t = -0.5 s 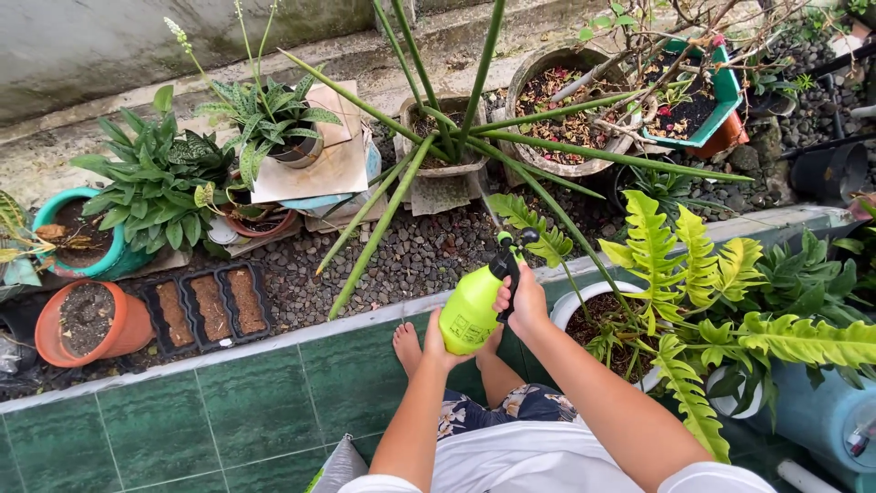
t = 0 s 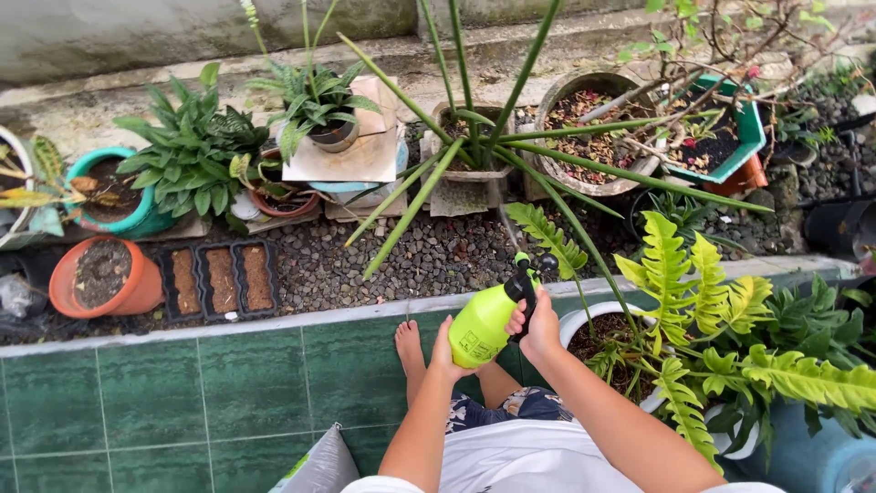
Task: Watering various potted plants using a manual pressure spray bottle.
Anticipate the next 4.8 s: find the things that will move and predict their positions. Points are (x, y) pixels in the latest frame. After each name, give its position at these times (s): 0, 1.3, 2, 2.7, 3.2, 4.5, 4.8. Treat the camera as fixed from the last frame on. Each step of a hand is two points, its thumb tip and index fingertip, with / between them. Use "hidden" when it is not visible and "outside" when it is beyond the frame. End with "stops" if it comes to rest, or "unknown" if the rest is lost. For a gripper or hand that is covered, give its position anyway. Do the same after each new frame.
lime green pressure spray bottle: (487, 319) outside (218, 401) (260, 286) (247, 259) (243, 279) (246, 286)
left hand: (447, 316)/(479, 320) outside (164, 423)/(141, 417) (229, 295)/(277, 299) (215, 263)/(257, 270) (223, 290)/(267, 289) (233, 294)/(274, 295)
right hand: (543, 287)/(525, 306) (246, 481)/(272, 483) (251, 394)/(263, 394) (293, 247)/(270, 276) (292, 226)/(266, 247) (262, 241)/(244, 264) (261, 252)/(245, 276)

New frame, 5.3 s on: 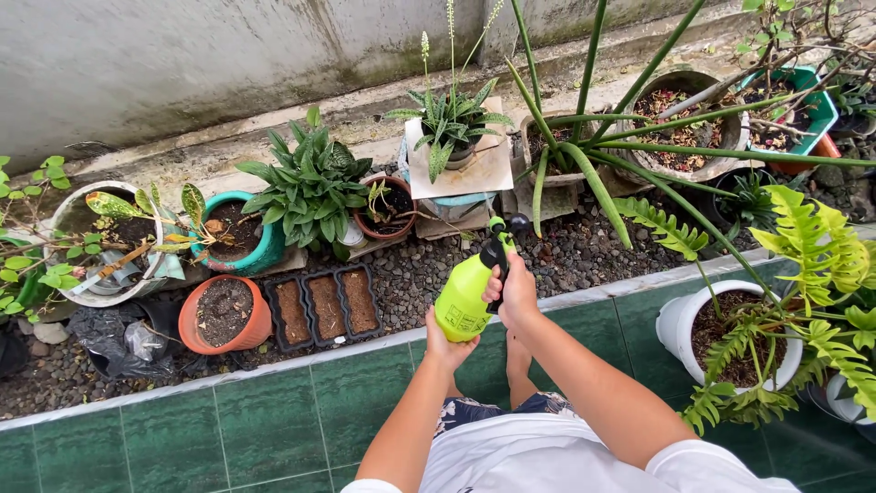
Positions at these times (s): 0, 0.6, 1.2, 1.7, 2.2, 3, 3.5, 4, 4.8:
lime green pressure spray bottle: (468, 292) (475, 292) (485, 310) (515, 346) (514, 367) (475, 365) (421, 323) (403, 320) (391, 320)
left hand: (430, 307)/(464, 304) (436, 312)/(467, 303) (445, 326)/(477, 318) (509, 318)/(496, 318) (520, 382)/(504, 386) (448, 352)/(438, 357) (375, 311)/(384, 322) (375, 335)/(395, 338) (363, 335)/(381, 339)
right hand: (514, 249)/(501, 273) (514, 247)/(503, 270) (530, 270)/(517, 294) (508, 328)/(523, 352) (510, 344)/(528, 361) (481, 338)/(483, 351) (440, 285)/(443, 312) (432, 271)/(423, 292) (424, 280)/(411, 297)

